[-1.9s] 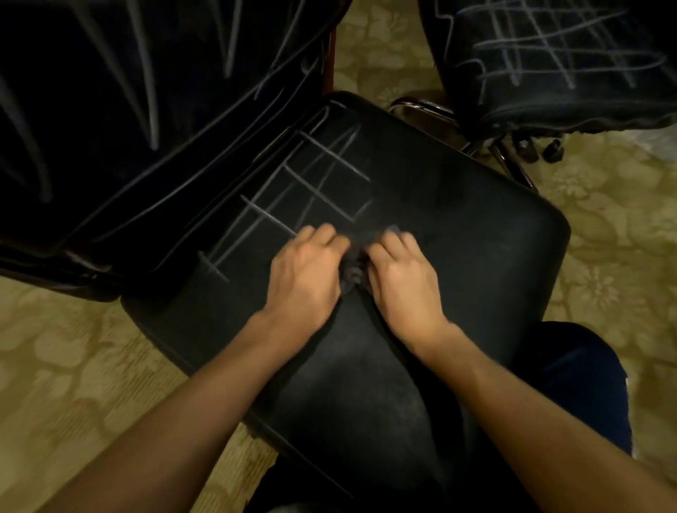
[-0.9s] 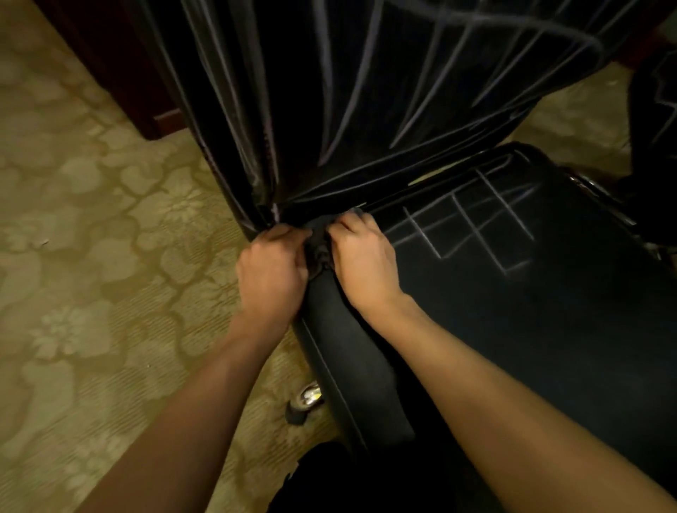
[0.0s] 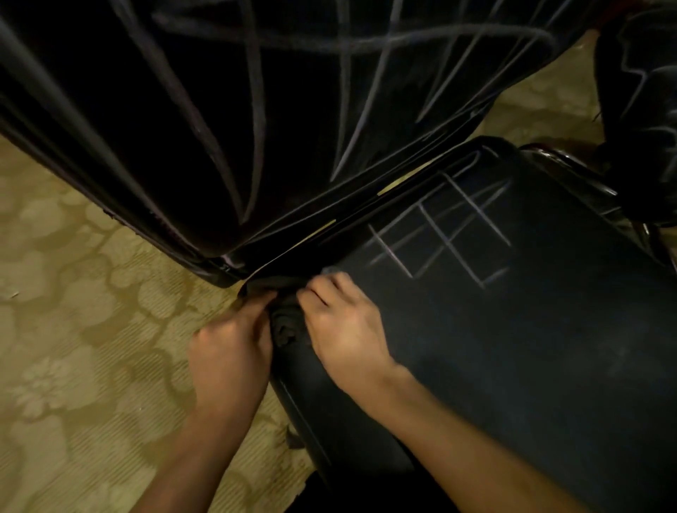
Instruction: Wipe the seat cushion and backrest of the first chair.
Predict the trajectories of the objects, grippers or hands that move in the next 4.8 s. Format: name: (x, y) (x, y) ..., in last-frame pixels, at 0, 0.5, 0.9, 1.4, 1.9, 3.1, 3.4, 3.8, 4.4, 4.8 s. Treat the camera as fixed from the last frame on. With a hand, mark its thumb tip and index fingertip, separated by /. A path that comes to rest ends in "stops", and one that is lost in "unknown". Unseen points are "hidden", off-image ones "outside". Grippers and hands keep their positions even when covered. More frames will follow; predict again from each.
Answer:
dark gray cloth: (286, 311) (410, 241) (387, 255) (460, 295) (485, 308) (516, 173) (503, 166) (494, 168) (393, 234) (430, 189)
left hand: (265, 310)/(271, 294) (385, 239)/(396, 235) (369, 253)/(378, 243) (447, 276)/(448, 275) (496, 299)/(490, 283) (505, 158)/(508, 159) (488, 156)/(494, 155) (477, 162)/(479, 163) (375, 232)/(385, 218) (421, 181)/(418, 175)
right hand: (314, 314)/(308, 306) (432, 249)/(429, 246) (408, 267)/(407, 262) (482, 296)/(475, 293) (504, 299)/(500, 299) (531, 176)/(530, 172) (518, 174)/(516, 169) (503, 176)/(507, 170) (404, 246)/(402, 244) (445, 181)/(437, 174)

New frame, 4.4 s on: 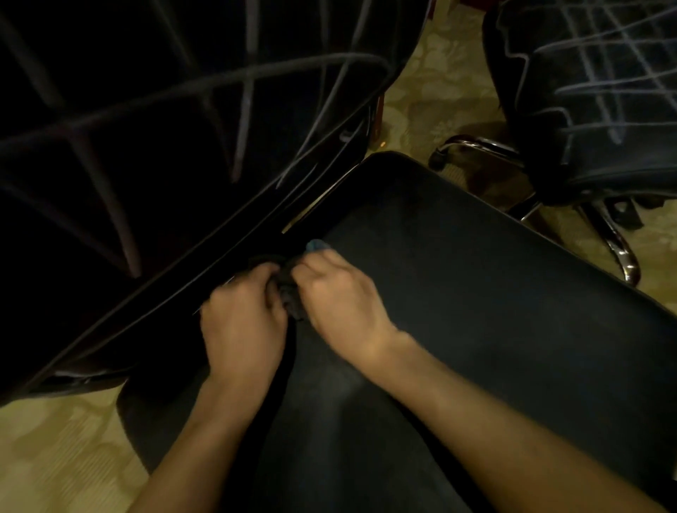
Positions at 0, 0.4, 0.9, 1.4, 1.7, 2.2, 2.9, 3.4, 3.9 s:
dark gray cloth: (289, 288) (326, 225) (146, 395) (293, 251) (379, 181) (470, 184) (668, 336) outside outside
left hand: (267, 292)/(277, 272) (309, 222)/(309, 214) (114, 411)/(122, 379) (268, 251)/(268, 239) (359, 177)/(355, 168) (456, 166)/(468, 167) (667, 311)/(665, 306) outside outside
right hand: (306, 297)/(302, 297) (339, 214)/(332, 206) (178, 387)/(154, 377) (298, 236)/(291, 228) (385, 167)/(374, 155) (483, 181)/(476, 176) outside outside outside

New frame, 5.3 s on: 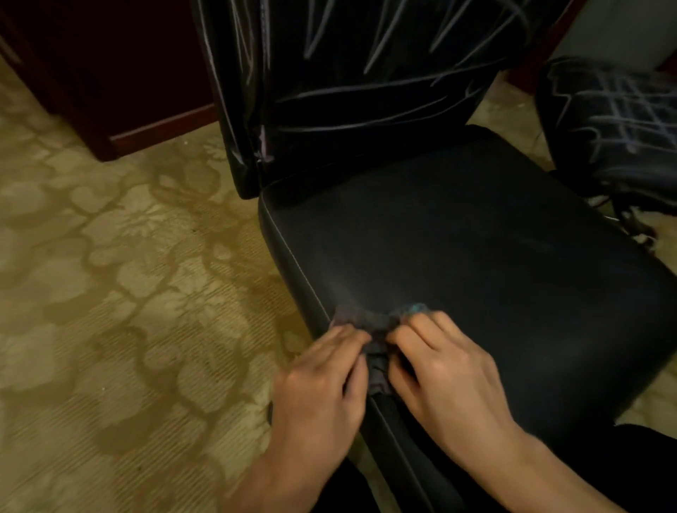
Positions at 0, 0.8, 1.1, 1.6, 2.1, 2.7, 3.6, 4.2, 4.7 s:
dark gray cloth: (377, 341) (427, 419) (458, 424) (227, 332) (204, 308) (201, 332) (197, 315) (266, 298) (245, 242)
black swivel office chair: (397, 190) (382, 185) (368, 194) (374, 225) (376, 228) (376, 228) (376, 228) (388, 225) (375, 201)
left hand: (360, 351)/(366, 333) (410, 413)/(423, 386) (423, 435)/(440, 412) (193, 345)/(200, 322) (191, 313)/(180, 301) (185, 322)/(174, 306) (179, 314)/(155, 310) (245, 315)/(230, 331) (238, 236)/(226, 266)
right hand: (390, 363)/(391, 357) (434, 407)/(434, 377) (457, 430)/(468, 417) (239, 352)/(244, 336) (208, 331)/(232, 298) (209, 360)/(235, 319) (223, 345)/(229, 316) (283, 301)/(298, 279) (254, 232)/(275, 231)

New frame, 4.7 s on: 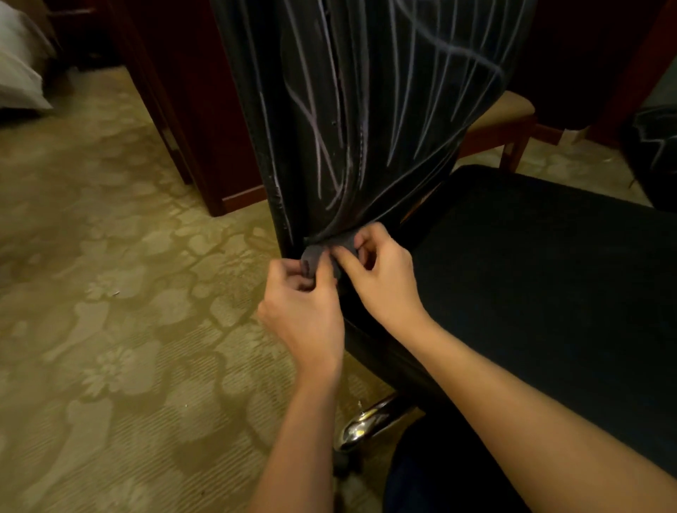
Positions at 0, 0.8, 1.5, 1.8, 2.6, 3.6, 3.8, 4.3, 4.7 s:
dark gray cloth: (329, 256) (331, 228) (356, 199) (366, 195) (386, 193) (396, 173) (402, 168) (422, 162) (508, 161)
black swivel office chair: (444, 233) (443, 214) (458, 201) (463, 197) (478, 180) (475, 180) (479, 176) (494, 181) (529, 197)
left hand: (324, 249)/(313, 272) (321, 225)/(314, 231) (341, 197)/(339, 196) (348, 198)/(347, 197) (367, 181)/(371, 176) (382, 163)/(388, 180) (390, 167)/(393, 178) (403, 162)/(402, 165) (487, 153)/(482, 165)
right hand: (336, 249)/(353, 251) (343, 224)/(349, 227) (368, 206)/(374, 209) (371, 200)/(391, 193) (396, 195)/(390, 179) (412, 169)/(418, 178) (416, 167)/(422, 163) (438, 159)/(445, 158) (526, 165)/(541, 159)

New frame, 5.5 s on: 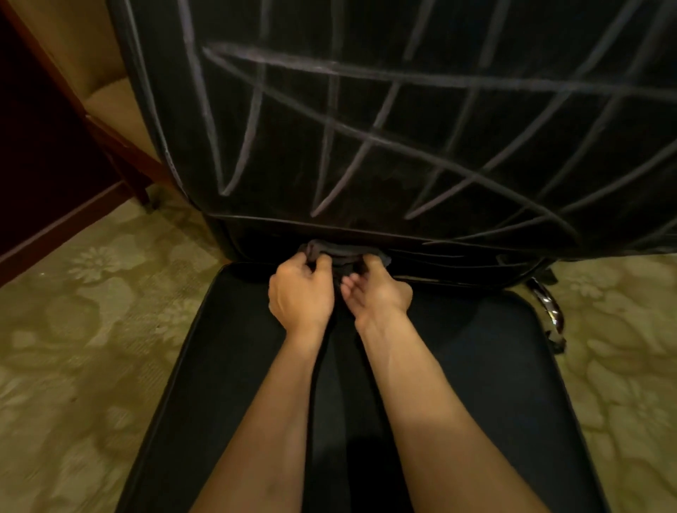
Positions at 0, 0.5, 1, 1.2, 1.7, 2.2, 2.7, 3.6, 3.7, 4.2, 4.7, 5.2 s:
dark gray cloth: (346, 255) (341, 253) (280, 248) (335, 252) (381, 251) (441, 259) (453, 241) (491, 255) (484, 264) (487, 258) (485, 260) (493, 247)
left hand: (321, 251)/(324, 271) (319, 247)/(328, 257) (253, 245)/(259, 241) (303, 244)/(301, 253) (356, 249)/(367, 252) (419, 258)/(436, 266) (434, 243)/(449, 243) (472, 260)/(479, 265) (468, 265)/(473, 269) (477, 259)/(476, 261) (469, 261)/(476, 261) (474, 255)/(482, 255)
right hand: (363, 254)/(359, 268) (357, 253)/(357, 261) (300, 245)/(299, 249) (354, 249)/(358, 253) (403, 248)/(397, 252) (457, 259)/(461, 260) (470, 237)/(460, 239) (511, 249)/(513, 254) (502, 257)/(504, 262) (503, 252)/(499, 254) (503, 255)/(502, 255) (514, 243)/(513, 238)

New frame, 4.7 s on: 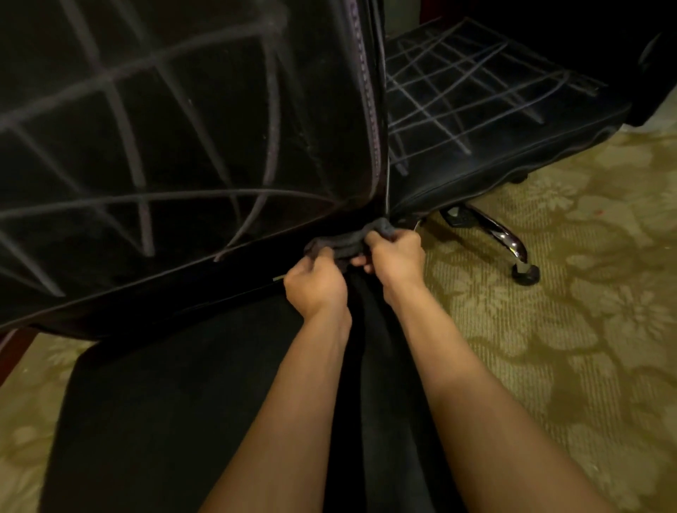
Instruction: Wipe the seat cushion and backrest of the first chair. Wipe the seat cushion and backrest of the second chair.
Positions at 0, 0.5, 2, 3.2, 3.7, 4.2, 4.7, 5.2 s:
dark gray cloth: (348, 241) (349, 225) (0, 386) outside outside outside hidden outside
black swivel office chair: (233, 312) (231, 309) (97, 383) outside outside hidden hidden outside
left hand: (328, 249)/(336, 246) (329, 242)/(338, 239) outside outside outside unknown
right hand: (370, 228)/(366, 229) (373, 212)/(368, 209) (5, 393)/(10, 393) outside outside unknown

